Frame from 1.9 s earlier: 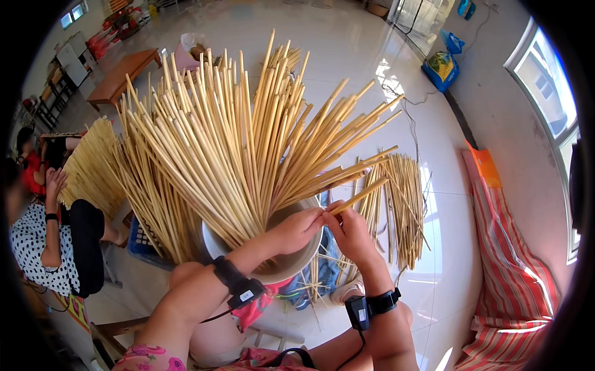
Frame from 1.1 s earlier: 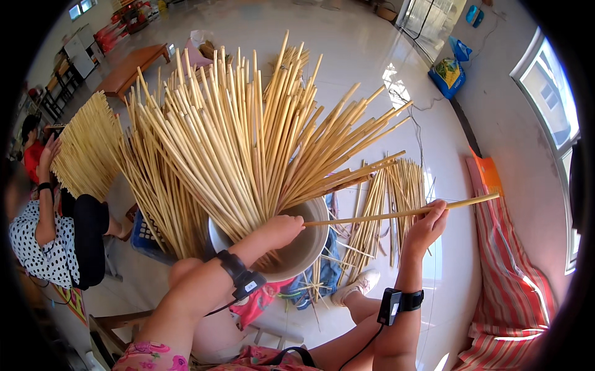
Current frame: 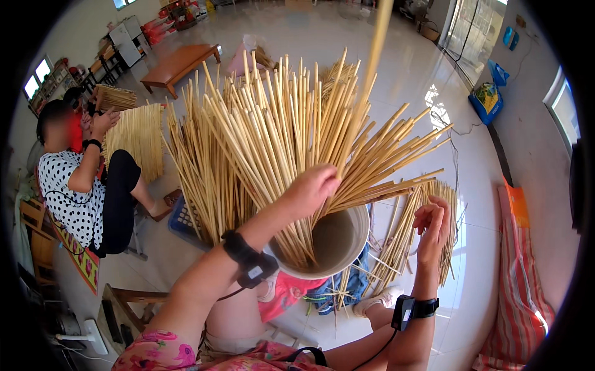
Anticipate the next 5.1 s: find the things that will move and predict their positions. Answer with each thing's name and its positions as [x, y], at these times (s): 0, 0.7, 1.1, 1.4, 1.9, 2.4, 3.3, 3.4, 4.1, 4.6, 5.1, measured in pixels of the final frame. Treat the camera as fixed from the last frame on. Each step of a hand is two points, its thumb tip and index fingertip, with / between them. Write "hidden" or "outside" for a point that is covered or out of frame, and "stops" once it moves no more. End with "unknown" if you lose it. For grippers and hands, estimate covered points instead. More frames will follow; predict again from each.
long yellow straw stalk: [364, 97] [156, 157] [180, 186] hidden hidden hidden hidden hidden hidden hidden hidden
long yellow straw stalk: hidden hidden hidden hidden hidden hidden [430, 201] [435, 206] [435, 192] [445, 220] [435, 220]
left hand: [338, 184]/[334, 186] [174, 180]/[176, 184] [195, 215]/[196, 217] [195, 213]/[195, 216] [230, 172]/[230, 178] [268, 175]/[262, 189] [330, 234]/[326, 229] [331, 234]/[328, 230] [356, 240]/[360, 236] [360, 236]/[359, 244] [362, 235]/[362, 243]
right hand: [443, 206]/[431, 198] [424, 207]/[412, 203] [413, 207]/[403, 208] [408, 208]/[399, 210] [393, 212]/[390, 218] [391, 211]/[390, 216] [387, 216]/[388, 215] [388, 219]/[389, 217] [388, 218]/[388, 218] [447, 215]/[440, 221] [437, 217]/[429, 223]

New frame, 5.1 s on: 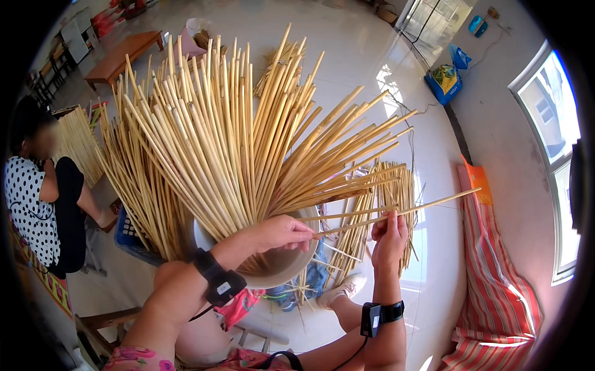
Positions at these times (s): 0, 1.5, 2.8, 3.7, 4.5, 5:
long yellow straw stalk: [394, 215] [394, 211] [399, 209] [374, 207] [412, 217] [410, 216]
left hand: [312, 236]/[314, 243] [320, 238]/[328, 238] [316, 231]/[323, 234] [300, 223]/[303, 233] [317, 239]/[307, 247] [327, 239]/[331, 248]
right hand: [396, 210]/[387, 217] [387, 209]/[378, 217] [386, 210]/[375, 216] [332, 227]/[330, 228] [407, 216]/[393, 220] [392, 219]/[376, 223]

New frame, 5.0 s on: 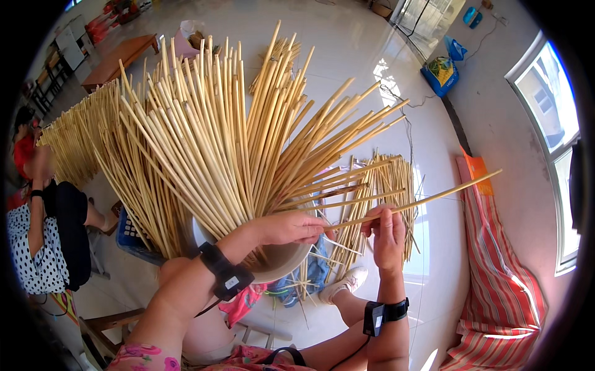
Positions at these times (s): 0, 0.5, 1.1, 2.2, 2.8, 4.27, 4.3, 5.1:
long yellow straw stalk: [407, 207] [412, 207] [408, 203] [411, 207] [413, 204] [404, 200] [404, 200] [378, 182]
left hand: [324, 231]/[329, 241] [333, 225]/[320, 240] [327, 224]/[326, 235] [322, 231]/[329, 236] [328, 231]/[332, 238] [291, 219]/[292, 223] [287, 220]/[288, 223] [309, 217]/[311, 223]
right hand: [388, 210]/[372, 214] [376, 214]/[361, 217] [366, 215]/[353, 219] [377, 212]/[365, 220] [372, 212]/[362, 221] [359, 210]/[358, 218] [357, 211]/[356, 218] [320, 214]/[320, 216]

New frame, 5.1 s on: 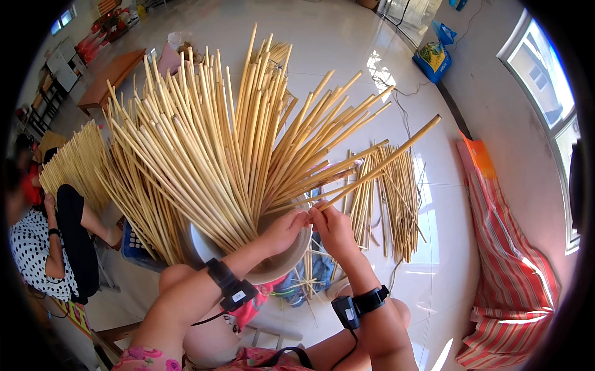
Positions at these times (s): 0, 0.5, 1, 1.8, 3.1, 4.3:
long yellow straw stalk: [372, 173] [415, 196] [397, 197] [402, 194] [403, 198] [404, 190]
left hand: [305, 215]/[309, 221] [315, 228]/[314, 229] [305, 234]/[311, 237] [303, 228]/[301, 240] [307, 231]/[315, 239] [282, 221]/[278, 215]
right hand: [314, 211]/[315, 212] [411, 190]/[396, 200] [407, 189]/[391, 200] [399, 188]/[384, 201] [401, 187]/[391, 200] [353, 200]/[355, 209]

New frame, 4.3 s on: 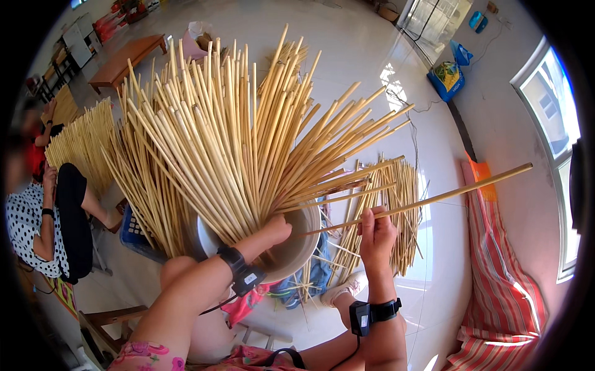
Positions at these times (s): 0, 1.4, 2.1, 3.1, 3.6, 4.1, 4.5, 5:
long yellow straw stalk: [414, 205] [428, 213] [412, 209] [410, 194] [418, 223] [416, 217] [414, 209] [412, 215]
left hand: [288, 224]/[283, 217] [324, 234]/[319, 233] [274, 225]/[274, 219] [326, 228]/[323, 229] [286, 236]/[284, 234] [276, 248]/[277, 244] [308, 220]/[308, 222] [310, 230]/[306, 241]
right hand: [364, 210]/[365, 219] [431, 208]/[414, 213] [390, 208]/[380, 211] [369, 205]/[358, 212] [452, 215]/[436, 218] [433, 211]/[417, 214] [414, 208]/[398, 211] [435, 208]/[420, 210]

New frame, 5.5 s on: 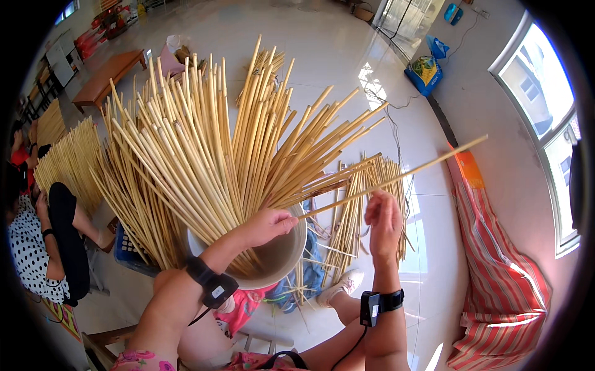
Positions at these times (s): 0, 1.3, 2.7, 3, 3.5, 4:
long yellow straw stalk: [390, 181] [296, 199] [358, 187] [376, 188] [411, 222] [405, 218]
left hand: [296, 222]/[289, 232] [265, 188]/[273, 190] [299, 221]/[301, 223] [312, 229]/[310, 230] [302, 240]/[296, 240] [274, 239]/[275, 229]
right hand: [388, 198]/[373, 193] [347, 209]/[334, 217] [311, 216]/[309, 219] [329, 209]/[323, 218] [450, 210]/[434, 218] [445, 209]/[429, 217]

